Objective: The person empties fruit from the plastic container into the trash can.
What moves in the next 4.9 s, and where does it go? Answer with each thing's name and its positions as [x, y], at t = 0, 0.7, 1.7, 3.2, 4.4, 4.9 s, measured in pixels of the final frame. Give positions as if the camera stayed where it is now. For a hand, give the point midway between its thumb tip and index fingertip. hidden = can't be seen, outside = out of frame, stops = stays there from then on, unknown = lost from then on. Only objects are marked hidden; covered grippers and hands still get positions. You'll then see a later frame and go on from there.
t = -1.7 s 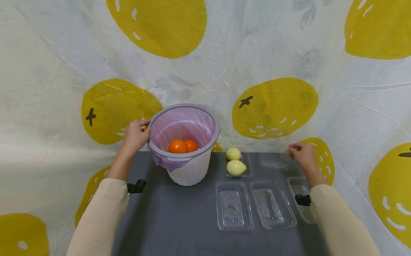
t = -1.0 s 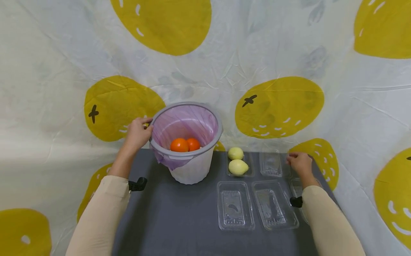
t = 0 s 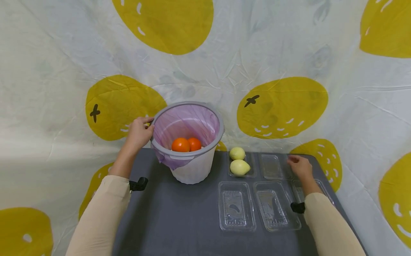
clear plastic container: [242, 164] [242, 164] [241, 164] [245, 157] [252, 124] hidden
larger yellow lemon: [240, 168] [240, 168] [240, 168] [241, 163] [248, 133] hidden
smaller yellow lemon: [237, 154] [237, 154] [237, 154] [240, 149] [247, 116] hidden
right hand: [295, 159] [273, 153] [256, 162] [260, 156] [270, 123] unknown

